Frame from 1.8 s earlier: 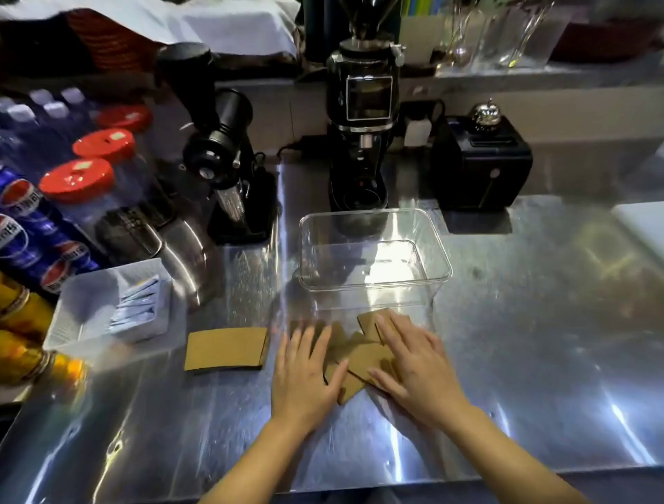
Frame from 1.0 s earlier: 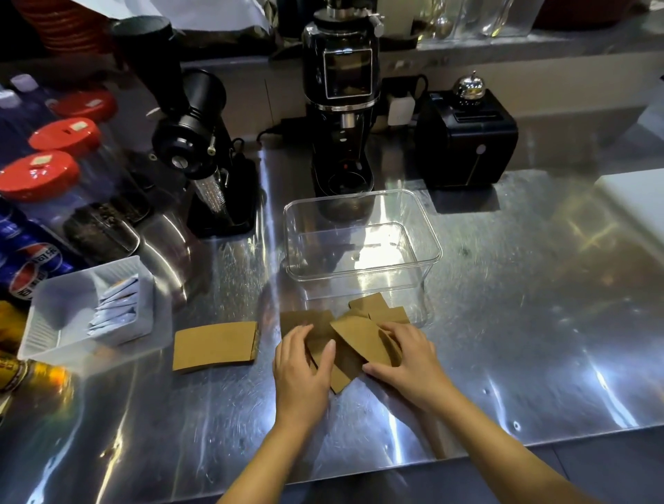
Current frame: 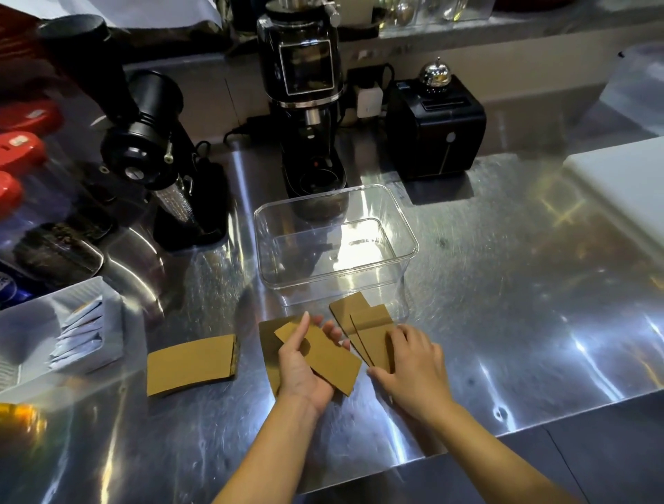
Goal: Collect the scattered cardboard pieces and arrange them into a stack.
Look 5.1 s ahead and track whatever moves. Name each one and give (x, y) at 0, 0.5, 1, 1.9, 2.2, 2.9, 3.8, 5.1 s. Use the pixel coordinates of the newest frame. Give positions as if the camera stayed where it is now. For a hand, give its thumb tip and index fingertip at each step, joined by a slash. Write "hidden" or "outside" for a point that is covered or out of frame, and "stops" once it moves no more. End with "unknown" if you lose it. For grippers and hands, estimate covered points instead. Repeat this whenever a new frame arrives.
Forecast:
brown cardboard sleeve: (321, 356) (325, 355) (318, 355) (304, 353) (293, 353) (245, 358) (274, 359) (238, 389)
brown cardboard sleeve: (377, 334) (363, 328) (325, 349) hidden hidden hidden hidden hidden
brown cardboard sleeve: (350, 312) (350, 312) (350, 312) (346, 317) (301, 327) hidden hidden hidden
brown cardboard sleeve: (272, 330) (272, 330) (272, 330) hidden hidden (290, 338) (274, 353) hidden
brown cardboard sleeve: (324, 380) (324, 380) (324, 380) (324, 380) (324, 380) (324, 380) hidden (277, 346)
left hand: (317, 310)/(329, 315) (309, 309)/(341, 309) (322, 322)/(340, 315) (300, 313)/(317, 314) (300, 313)/(321, 312) (233, 319)/(254, 325) (273, 331)/(303, 332) (231, 354)/(249, 350)
right hand: (367, 358)/(386, 328) (354, 349)/(369, 325) (322, 373)/(322, 341) (353, 342)/(361, 313) (309, 358)/(314, 326) (299, 382)/(313, 338) (286, 387)/(286, 348) (298, 362)/(299, 337)

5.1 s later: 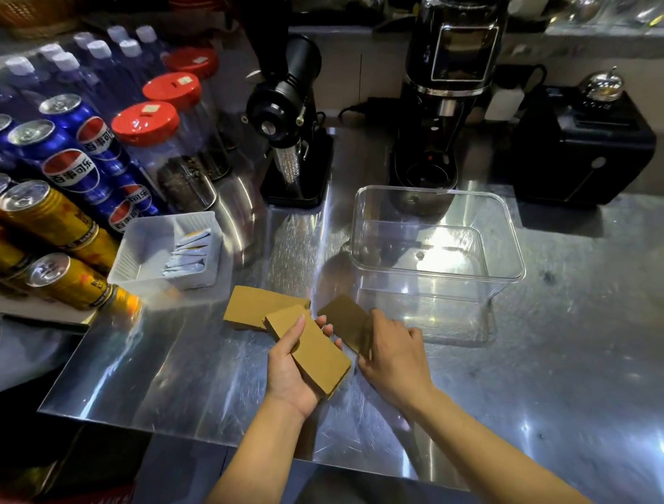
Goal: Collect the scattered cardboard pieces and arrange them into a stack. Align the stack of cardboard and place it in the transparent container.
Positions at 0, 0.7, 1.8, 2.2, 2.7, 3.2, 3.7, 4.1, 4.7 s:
brown cardboard sleeve: (310, 349) (340, 340) (401, 342) (402, 344) (401, 344) (400, 339) (382, 329) (313, 305) (271, 303)
left hand: (308, 316)/(325, 318) (338, 310)/(364, 318) (411, 360)/(396, 311) (393, 336)/(384, 334) (372, 317)/(383, 330) (366, 309)/(375, 329) (359, 323)/(359, 306) (288, 296)/(276, 273) (249, 290)/(236, 275)
right hand: (361, 345)/(368, 322) (352, 367)/(355, 332) (391, 321)/(404, 334) (427, 318)/(423, 334) (427, 318)/(420, 329) (403, 335)/(416, 327) (388, 329)/(403, 317) (339, 310)/(342, 289) (288, 306)/(299, 289)

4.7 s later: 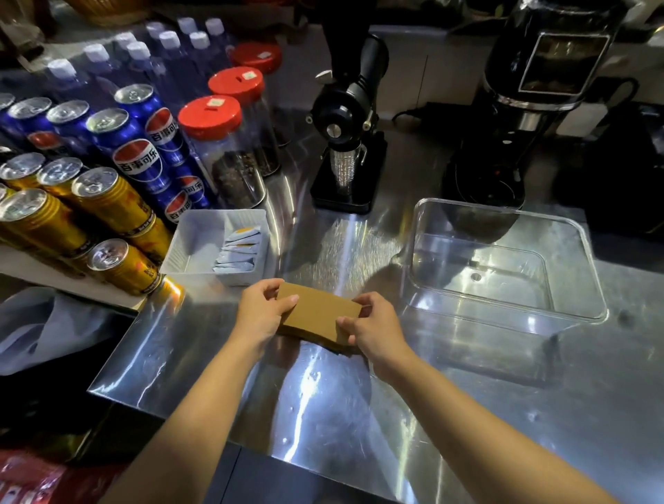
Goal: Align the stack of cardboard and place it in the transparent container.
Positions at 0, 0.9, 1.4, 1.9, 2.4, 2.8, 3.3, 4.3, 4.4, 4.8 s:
brown cardboard sleeve: (319, 312) (317, 322) (348, 334) (348, 335) (361, 339) (357, 341) (359, 341) (362, 346) (361, 346) (372, 336)
stack of brown cardboard sleeves: (316, 328) (293, 327) (336, 321) (339, 319) (358, 318) (360, 314) (355, 319) (360, 339) (361, 340) (390, 334)
left hand: (297, 295)/(284, 278) (314, 321)/(313, 316) (347, 349)/(326, 301) (316, 300)/(330, 295) (330, 305)/(342, 299) (327, 304)/(342, 318) (323, 306)/(335, 325) (335, 360)/(333, 330) (335, 361)/(333, 331) (337, 352)/(329, 318)
right hand: (337, 318)/(349, 301) (331, 334)/(355, 311) (370, 351)/(370, 315) (376, 305)/(366, 310) (391, 308)/(385, 298) (388, 311)/(378, 324) (386, 306)/(380, 325) (386, 365)/(386, 334) (390, 364)/(390, 333) (404, 356)/(408, 330)

